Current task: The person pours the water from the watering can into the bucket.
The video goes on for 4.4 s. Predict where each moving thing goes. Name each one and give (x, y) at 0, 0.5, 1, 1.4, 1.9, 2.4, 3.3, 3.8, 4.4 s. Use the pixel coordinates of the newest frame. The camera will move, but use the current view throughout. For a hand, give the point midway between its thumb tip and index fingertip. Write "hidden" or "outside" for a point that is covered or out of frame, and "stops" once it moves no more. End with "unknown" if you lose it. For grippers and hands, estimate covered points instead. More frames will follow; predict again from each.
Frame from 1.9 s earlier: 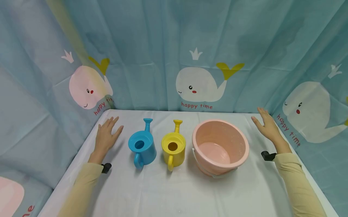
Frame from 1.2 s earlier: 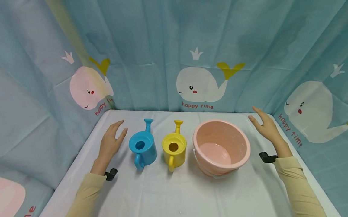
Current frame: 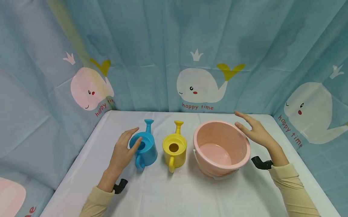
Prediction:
left hand: (136, 135) (149, 145) (158, 152) (164, 159) (171, 164) (172, 163) (167, 158) (165, 155) (161, 153)
right hand: (234, 119) (227, 123) (223, 124) stops

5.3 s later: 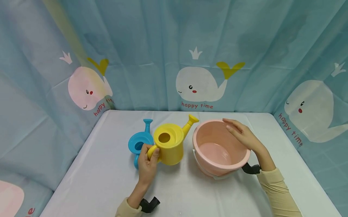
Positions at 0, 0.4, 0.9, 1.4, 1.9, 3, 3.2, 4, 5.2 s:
left hand: (153, 150) (155, 152) (157, 152) (157, 149) (156, 148) (156, 145) stops

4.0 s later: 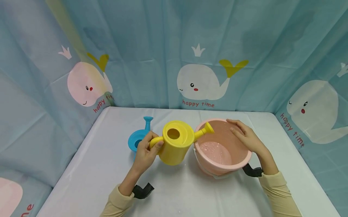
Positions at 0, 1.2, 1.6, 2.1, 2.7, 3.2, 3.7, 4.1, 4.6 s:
left hand: (158, 143) (158, 141) (158, 139) (160, 137) (161, 134) (161, 133) unknown

